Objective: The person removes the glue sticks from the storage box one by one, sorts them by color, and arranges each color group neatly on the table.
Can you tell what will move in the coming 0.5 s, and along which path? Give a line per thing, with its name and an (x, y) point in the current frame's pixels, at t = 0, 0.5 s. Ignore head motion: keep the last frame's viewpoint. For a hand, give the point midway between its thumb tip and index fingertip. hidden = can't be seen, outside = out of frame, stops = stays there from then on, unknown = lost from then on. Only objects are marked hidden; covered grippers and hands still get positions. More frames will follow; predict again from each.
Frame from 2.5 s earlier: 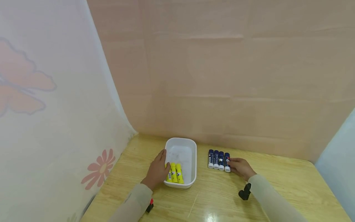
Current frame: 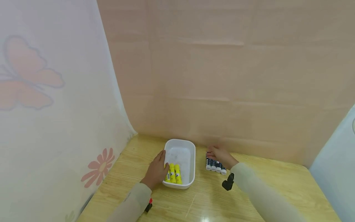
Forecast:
right hand: (212, 149) (191, 157)

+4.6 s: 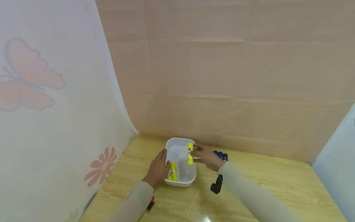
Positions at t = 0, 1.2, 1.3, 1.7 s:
yellow glue stick: (190, 154) (210, 169) (210, 171) (210, 176)
right hand: (193, 150) (214, 167) (214, 169) (213, 174)

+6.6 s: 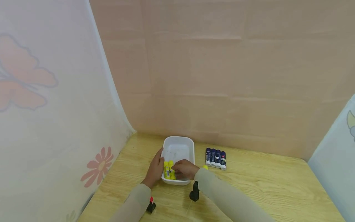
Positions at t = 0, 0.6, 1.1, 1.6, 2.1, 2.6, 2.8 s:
yellow glue stick: (172, 170) (171, 170) (171, 170) (171, 170) (171, 169) (173, 163) (175, 160)
right hand: (174, 169) (174, 170) (174, 171) (174, 170) (173, 169) (176, 162) (179, 158)

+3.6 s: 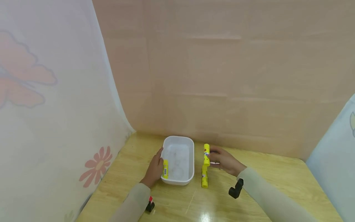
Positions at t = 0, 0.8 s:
yellow glue stick: (206, 155) (213, 173)
right hand: (211, 154) (218, 172)

